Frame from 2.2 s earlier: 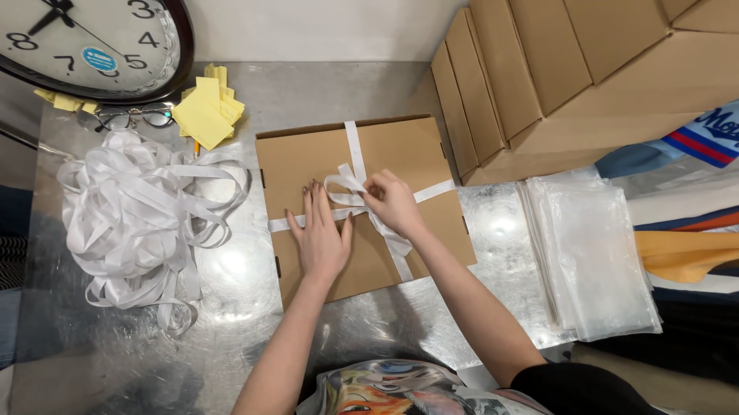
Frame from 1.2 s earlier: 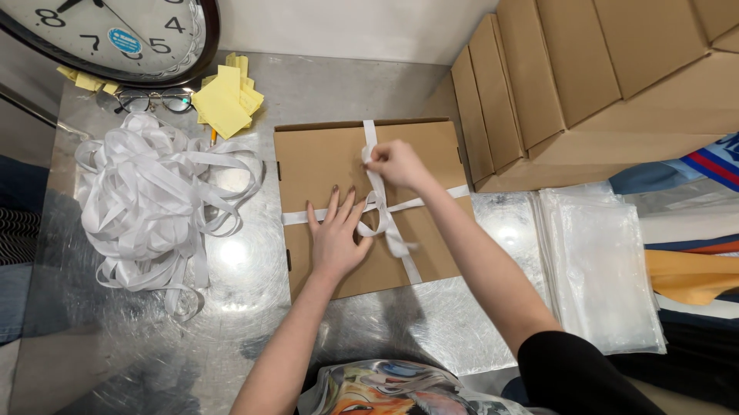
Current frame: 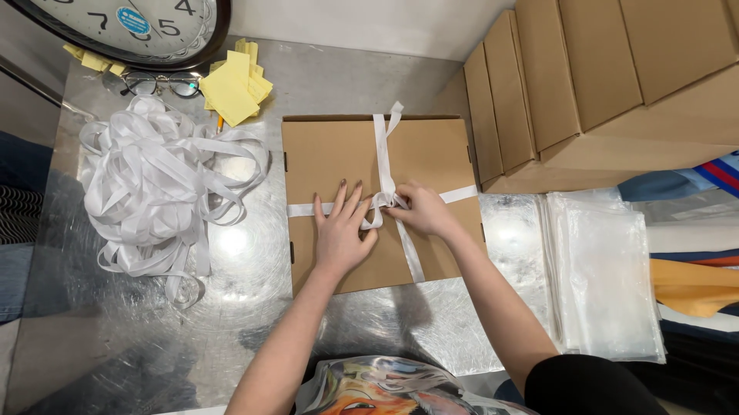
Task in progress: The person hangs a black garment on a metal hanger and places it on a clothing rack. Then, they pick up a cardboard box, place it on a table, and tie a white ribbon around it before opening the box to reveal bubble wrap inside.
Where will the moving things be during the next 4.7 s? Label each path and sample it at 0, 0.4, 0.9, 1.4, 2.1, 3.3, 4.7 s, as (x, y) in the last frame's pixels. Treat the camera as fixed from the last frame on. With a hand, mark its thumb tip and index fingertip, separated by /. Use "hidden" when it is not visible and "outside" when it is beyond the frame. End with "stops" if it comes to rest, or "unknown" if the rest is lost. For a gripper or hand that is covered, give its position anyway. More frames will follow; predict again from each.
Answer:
left hand: (371, 228)/(371, 200) (370, 228)/(370, 199) (369, 217)/(372, 202) (373, 222)/(372, 205) (368, 217)/(372, 210) (368, 215)/(365, 205) (382, 205)/(381, 208)
right hand: (388, 214)/(398, 206) (394, 200)/(396, 203) (437, 112)/(430, 118) (398, 192)/(406, 179) (397, 206)/(398, 205) (391, 178)/(393, 190) (403, 214)/(408, 213)

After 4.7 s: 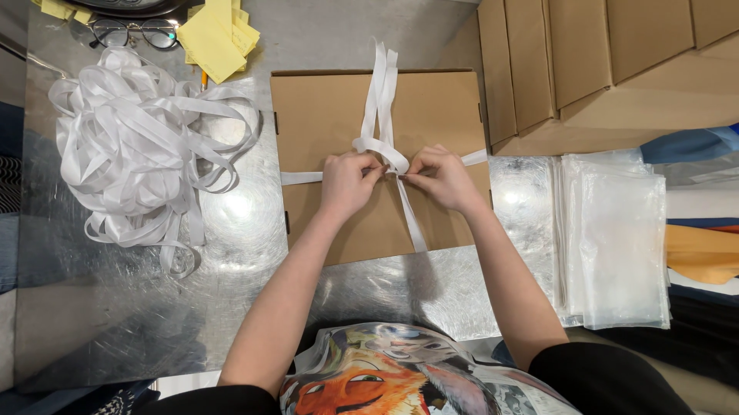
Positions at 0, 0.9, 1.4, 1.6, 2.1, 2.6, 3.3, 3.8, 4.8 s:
white ribbon: (389, 164) (398, 162) (400, 162) (402, 162) (401, 165) (401, 164) (404, 165) (404, 167) (405, 170)
left hand: (382, 169)/(381, 172) (392, 180)/(394, 160) (394, 178)/(395, 171) (393, 176)/(395, 171) (388, 176)/(391, 170) (391, 182)/(388, 171) (395, 177)/(395, 171) stops
right hand: (405, 179)/(410, 178) (404, 156)/(403, 165) (412, 154)/(407, 160) (411, 155)/(405, 161) (416, 157)/(412, 163) (450, 160)/(447, 173) (433, 177)/(440, 165) (417, 205)/(420, 204) (414, 179)/(414, 172)

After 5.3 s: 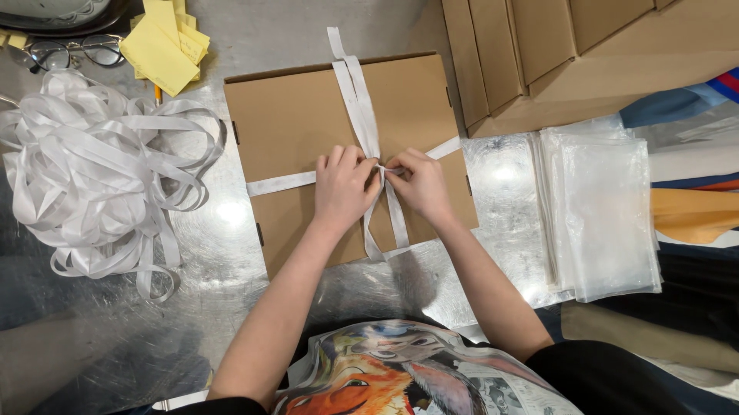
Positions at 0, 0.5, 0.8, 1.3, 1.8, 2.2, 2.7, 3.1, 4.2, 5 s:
white ribbon: (379, 166) (381, 165) (380, 166) (378, 164) (376, 162) (375, 162) (376, 162) (376, 164) (388, 165) (391, 185)
left hand: (374, 173)/(373, 165) (377, 173)/(375, 170) (374, 173)/(375, 172) (372, 171)/(375, 170) (371, 168)/(373, 166) (371, 167)/(374, 166) (371, 169)/(373, 167) (372, 170)/(374, 169) (374, 171)/(372, 164) (303, 184)/(320, 196)
right hand: (388, 176)/(388, 169) (389, 175)/(390, 169) (388, 175)/(389, 168) (389, 175)/(389, 169) (391, 168)/(381, 162) (389, 166)/(381, 166) (386, 172)/(381, 167) (384, 171)/(386, 169) (400, 171)/(402, 164) (480, 169)/(490, 183)

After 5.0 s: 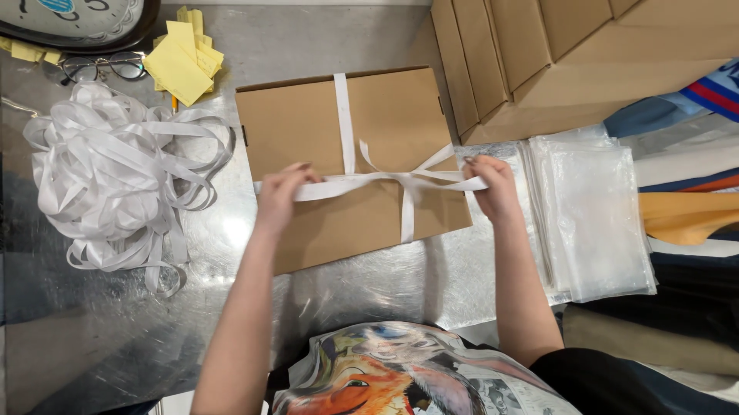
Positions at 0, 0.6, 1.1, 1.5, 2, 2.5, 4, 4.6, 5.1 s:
white ribbon: (387, 179) (375, 188) (370, 182) (379, 180) (372, 181) (395, 177) (403, 203) (386, 189) (383, 179)
left hand: (306, 175)/(321, 186) (297, 228)/(301, 248) (341, 169)/(311, 165) (354, 169)/(350, 171) outside (374, 153)/(370, 153) (429, 327)/(431, 332) (349, 212)/(333, 188) (335, 198)/(325, 192)
right hand: (469, 167)/(479, 179) (517, 184)/(518, 212) (436, 190)/(429, 163) (419, 187)/(425, 177) (421, 182)/(424, 176) (414, 182)/(424, 177) (398, 243)/(404, 250) (498, 290)/(498, 294) (448, 230)/(461, 188)

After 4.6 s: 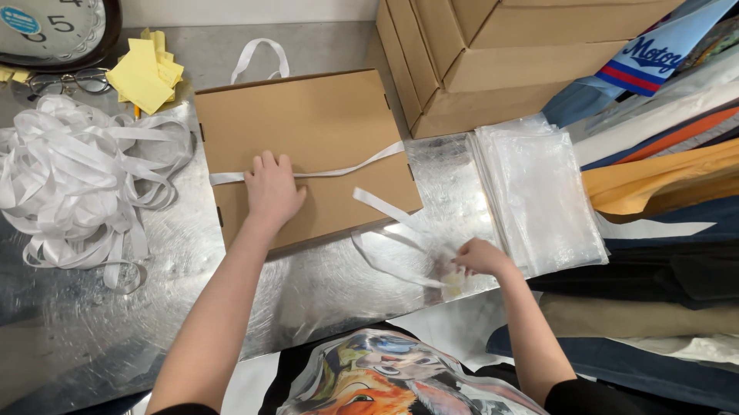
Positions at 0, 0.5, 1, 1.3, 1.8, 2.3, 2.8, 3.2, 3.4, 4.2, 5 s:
white ribbon: (337, 173) (332, 162) (306, 162) (304, 126) (307, 59) (293, 16) (326, 64) (299, 43) (285, 43) (268, 35) (289, 118)
flat brown cardboard box: (308, 158) (305, 160) (299, 166) (294, 152) stops
left hand: (302, 194)/(285, 172) (286, 180)/(278, 177) (261, 182)/(255, 184) (230, 144)/(225, 168) (214, 96)/(225, 114) (135, 45)/(161, 85) (159, 123)/(172, 147) (94, 73)/(109, 114) outside outside (232, 158)/(240, 174)
right hand: (454, 264)/(456, 270) (389, 198)/(397, 158) (352, 154)/(359, 160) (378, 119)/(389, 131) (396, 46)/(412, 80) (439, 13)/(447, 56) (488, 11)/(485, 46) (490, 13)/(492, 51) (483, 10)/(480, 52) (228, 116)/(215, 65) (293, 15)/(302, 91)

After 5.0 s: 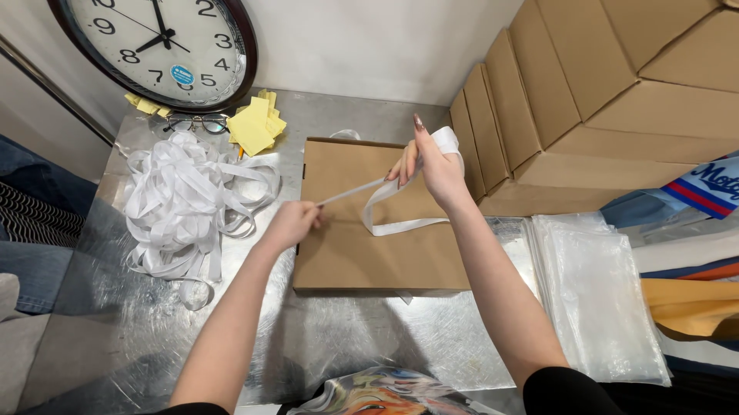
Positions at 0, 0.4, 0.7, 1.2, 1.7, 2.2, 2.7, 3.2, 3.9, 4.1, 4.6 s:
white ribbon: (383, 191) (403, 173) (382, 201) (433, 185) (440, 174) (397, 181) (386, 223) (391, 225) (388, 231) (388, 231) (394, 226)
left hand: (319, 211)/(321, 225) (301, 130)/(310, 160) (351, 137)/(357, 166) (325, 169)/(322, 192) (307, 200)/(287, 173) (430, 198)/(432, 213) (385, 154)/(378, 197) (371, 150)/(364, 191) (360, 159)/(357, 195) (359, 159)/(358, 196) (355, 163)/(354, 199)
right hand: (420, 123)/(411, 178) (461, 110)/(441, 163) (392, 145)/(369, 158) (437, 147)/(445, 139) (447, 132)/(444, 140) (381, 163)/(380, 169) (460, 237)/(455, 217) (474, 244)/(472, 226) (479, 243)/(475, 243) (488, 253)/(474, 242) (488, 243)/(482, 253)

